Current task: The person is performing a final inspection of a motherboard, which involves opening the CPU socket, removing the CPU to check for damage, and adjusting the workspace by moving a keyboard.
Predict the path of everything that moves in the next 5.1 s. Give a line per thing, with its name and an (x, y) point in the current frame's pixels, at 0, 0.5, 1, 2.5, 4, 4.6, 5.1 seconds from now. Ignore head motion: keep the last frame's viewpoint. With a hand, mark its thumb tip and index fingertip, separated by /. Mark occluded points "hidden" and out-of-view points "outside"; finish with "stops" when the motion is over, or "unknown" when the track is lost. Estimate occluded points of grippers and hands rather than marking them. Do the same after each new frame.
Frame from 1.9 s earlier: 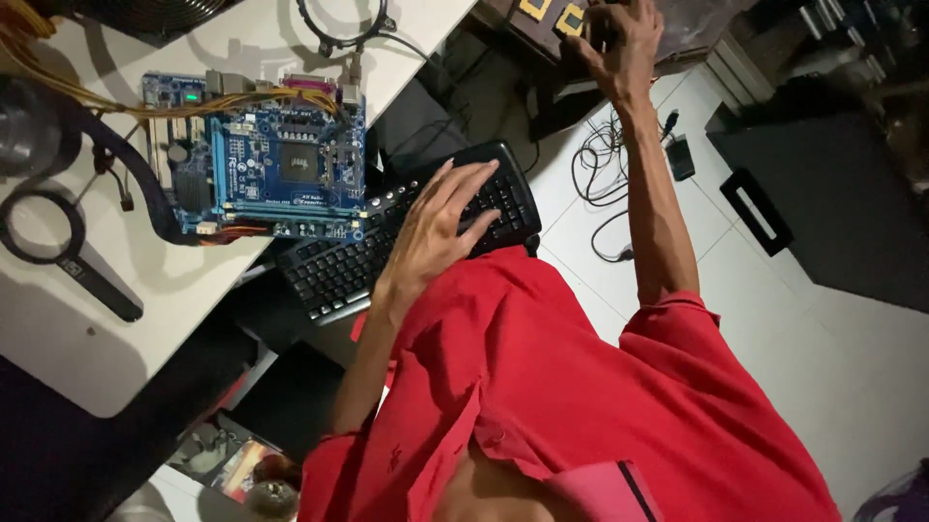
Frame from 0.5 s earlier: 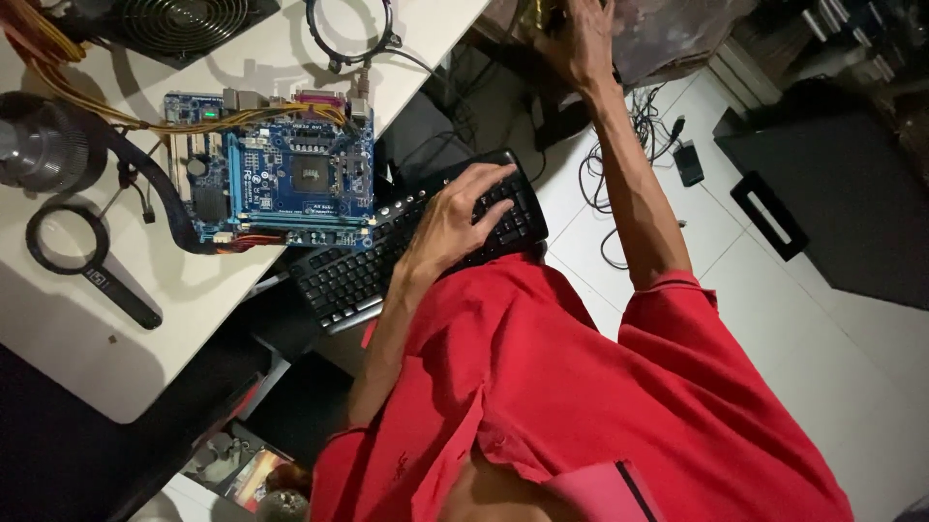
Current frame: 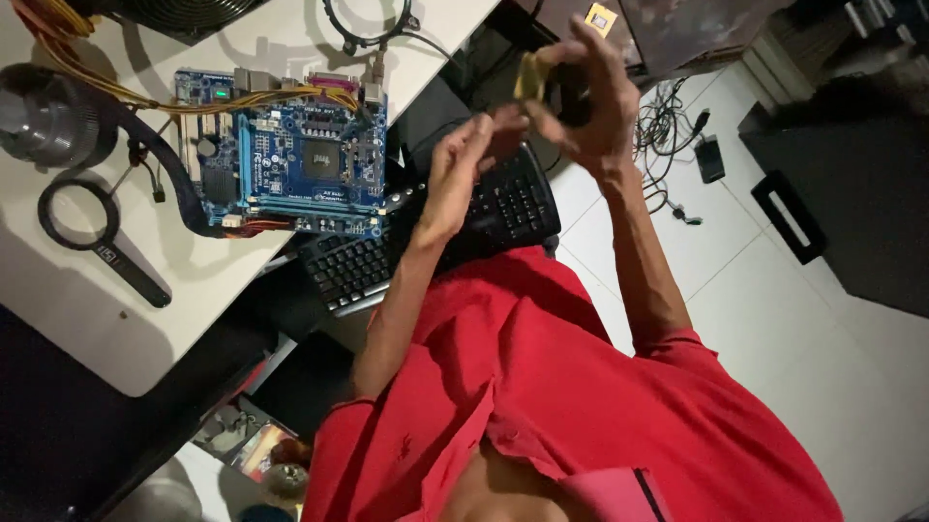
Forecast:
gold square CPU: (528, 78) (479, 137) (420, 142) (397, 162) (296, 230) stops
small white eraser: hidden hidden hidden (426, 164) (352, 204) (337, 227) (335, 236)
left hand: (486, 125)/(515, 122) (461, 144)/(481, 116) (405, 157)/(425, 116) (399, 185)/(392, 139) (306, 251)/(287, 206) stops
right hand: (522, 99)/(578, 22) (481, 155)/(525, 69) (467, 45)/(468, 14) (428, 176)/(427, 155) (360, 217)/(347, 196) (336, 231)/(324, 216) (335, 247)/(317, 230)

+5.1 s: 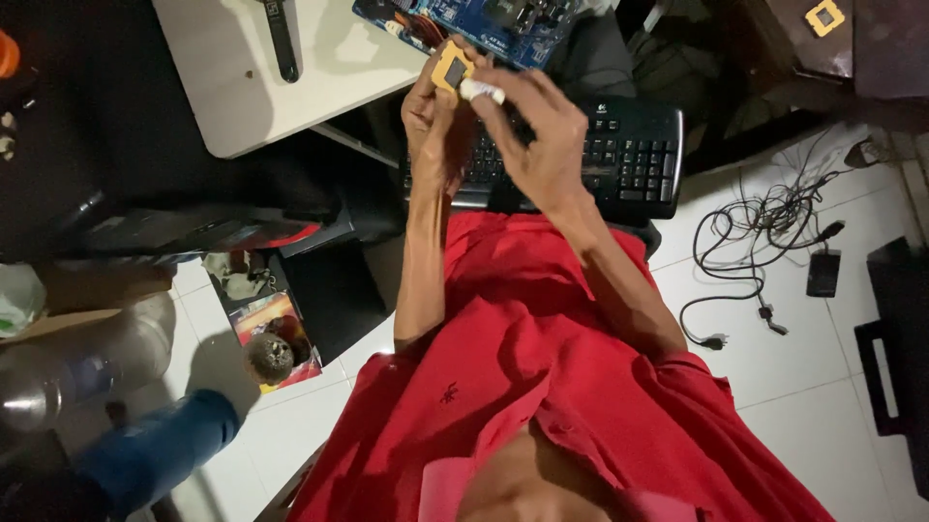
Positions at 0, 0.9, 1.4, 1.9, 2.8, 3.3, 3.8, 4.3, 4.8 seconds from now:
gold square CPU: (453, 70) (436, 67) (449, 67) (458, 66) (447, 77) (439, 75) (436, 69) (415, 69) (424, 134)
small white eraser: (482, 91) (487, 105) (467, 113) (472, 103) (464, 106) (481, 79) (469, 69) (460, 76) (577, 214)
left hand: (451, 97)/(458, 41) (431, 95)/(444, 37) (446, 95)/(436, 35) (470, 98)/(451, 37) (466, 108)/(442, 45) (450, 100)/(434, 43) (444, 90)/(430, 44) (420, 84)/(405, 40) (418, 134)/(433, 122)
right hand: (473, 104)/(473, 74) (492, 108)/(483, 95) (472, 87)/(471, 103) (478, 81)/(467, 92) (472, 89)/(465, 96) (476, 97)/(481, 57) (464, 87)/(467, 56) (457, 90)/(444, 60) (565, 179)/(575, 209)

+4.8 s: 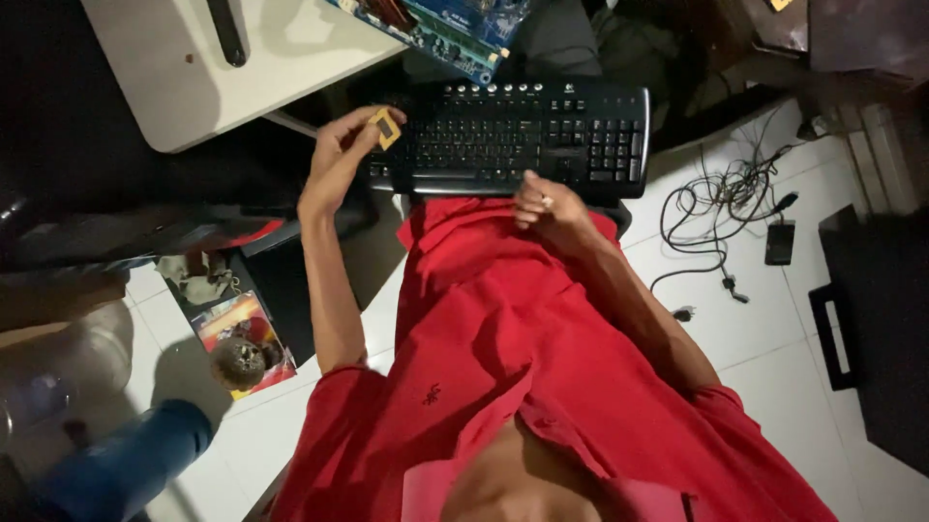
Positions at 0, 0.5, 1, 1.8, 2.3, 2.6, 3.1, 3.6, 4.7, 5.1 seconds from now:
gold square CPU: (385, 129) hidden hidden (426, 149) (422, 154) (466, 157) (685, 147) (723, 80) (748, 50) (741, 41)
black keyboard: (505, 139) (506, 139) (513, 152) (562, 149) (570, 156) (650, 150) (886, 110) (881, 39) (889, 25) (888, 18)
left hand: (378, 129)/(393, 115) (337, 115)/(347, 110) (361, 118)/(366, 107) (417, 143)/(427, 137) (412, 148)/(424, 143) (463, 154)/(471, 144) (682, 150)/(696, 143) (727, 80)/(731, 80) (752, 47)/(757, 50) (745, 38)/(751, 38)
right hand: (532, 167)/(543, 196) (672, 153)/(657, 162) (652, 146)/(627, 145) (609, 178)/(604, 177) (593, 206)/(599, 187) (676, 206)/(682, 193) outside/(920, 115) outside/(895, 90) outside/(918, 58) outside/(915, 58)

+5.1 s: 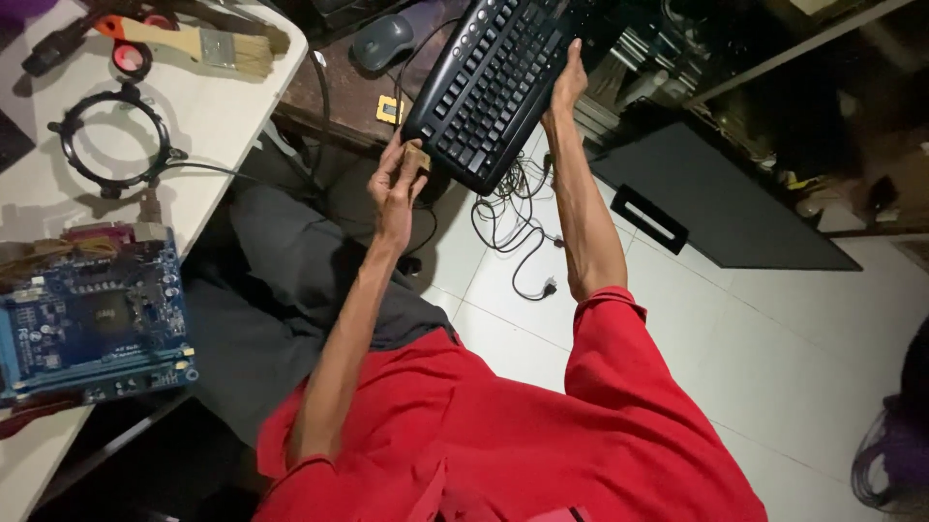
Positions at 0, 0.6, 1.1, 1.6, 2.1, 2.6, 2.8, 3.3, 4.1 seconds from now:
gold square CPU: (418, 157) (414, 159) (409, 177) (396, 190) (396, 197) (441, 159) (436, 152) (398, 166) (219, 359)
black keyboard: (501, 70) (504, 64) (522, 54) (522, 54) (522, 54) (492, 107) (488, 117) (434, 137) (434, 137)
left hand: (416, 158)/(425, 146) (411, 160)/(408, 139) (405, 177)/(415, 170) (392, 194)/(401, 179) (394, 199)/(401, 189) (436, 159)/(444, 145) (430, 151)/(439, 136) (389, 176)/(400, 152) (212, 377)/(220, 329)
right hand: (578, 44)/(559, 42) (586, 40)/(562, 55) (401, 97)/(414, 77) (401, 76)/(413, 69) (366, 54)/(380, 41) (514, 161)/(511, 161) (511, 166)/(506, 175) (508, 178)/(486, 175) (330, 184)/(319, 168)

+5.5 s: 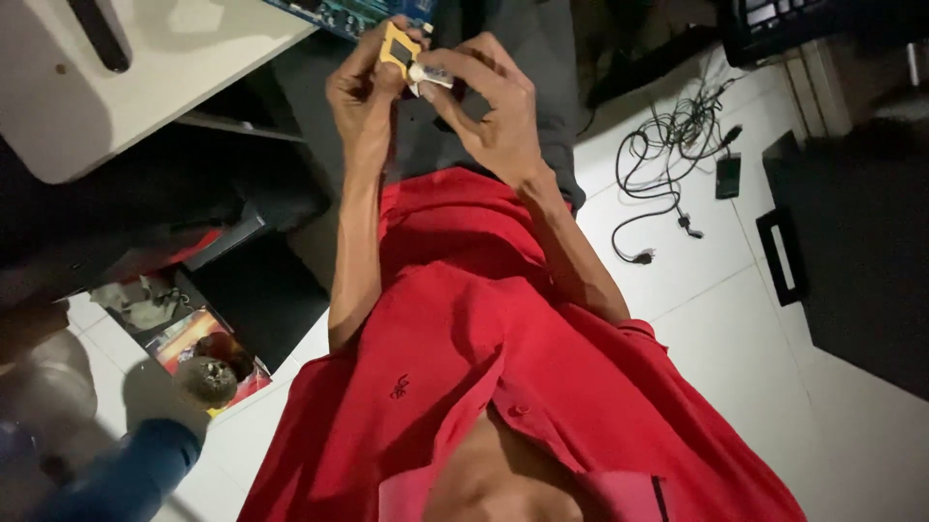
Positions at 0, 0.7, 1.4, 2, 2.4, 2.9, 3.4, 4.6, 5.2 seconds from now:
gold square CPU: (399, 51) (408, 30) (390, 37) (383, 29) (379, 33) (377, 43) (385, 45) stops
small white eraser: (431, 75) (449, 50) (425, 62) (435, 38) (422, 48) (416, 54) (421, 59) (427, 50) (423, 60)
left hand: (397, 73)/(405, 27) (412, 54)/(407, 7) (386, 61)/(388, 10) (379, 48)/outside (379, 56)/(378, 1) (382, 70)/(373, 12) (388, 68)/(384, 13) stops
right hand: (423, 88)/(424, 65) (434, 66)/(440, 35) (421, 79)/(418, 48) (428, 53)/(428, 26) (419, 60)/(414, 38) (415, 70)/(410, 39) (416, 72)/(413, 41) (422, 63)/(420, 36) (420, 77)/(414, 43)

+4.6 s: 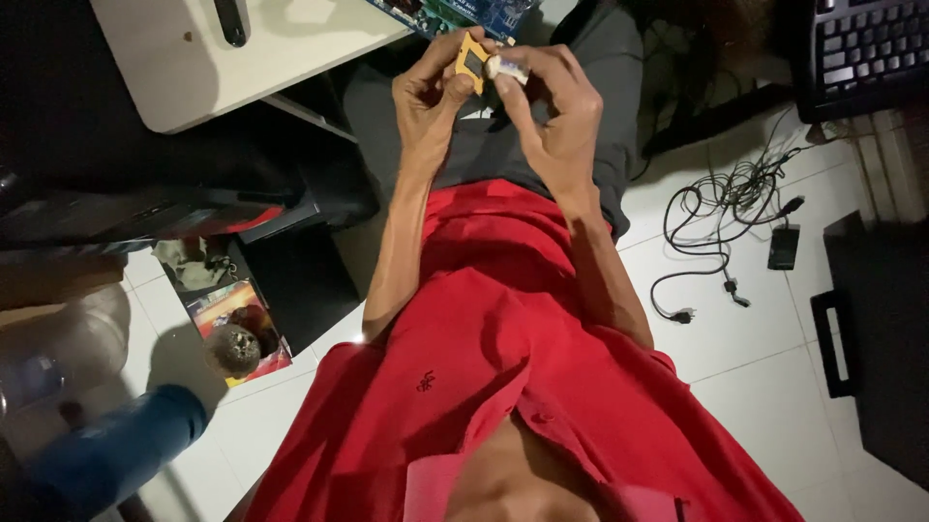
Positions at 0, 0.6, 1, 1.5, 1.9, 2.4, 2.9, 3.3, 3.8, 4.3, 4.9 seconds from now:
gold square CPU: (472, 62) (470, 62) (471, 65) (453, 55) (440, 47) (428, 45) (446, 67) (457, 64) (438, 65) (453, 62) (452, 59)
small white eraser: (507, 70) (501, 78) (508, 66) (480, 89) (475, 122) (457, 127) (480, 92) (482, 86) (493, 83) (482, 82) (480, 84)
left hand: (477, 86)/(470, 34) (472, 85)/(474, 33) (470, 82)/(471, 37) (449, 77)/(456, 29) (437, 70)/(437, 23) (422, 69)/(427, 19) (443, 84)/(438, 23) (470, 112)/(458, 33) (439, 90)/(442, 33) (457, 87)/(460, 35) (460, 85)/(464, 30)
right hand: (501, 80)/(503, 57) (495, 93)/(496, 62) (499, 77)/(508, 52) (475, 103)/(477, 75) (459, 125)/(466, 110) (448, 128)/(457, 120) (481, 104)/(469, 79) (491, 94)/(475, 71) (491, 98)/(488, 72) (470, 92)/(475, 68) (468, 93)/(475, 67)

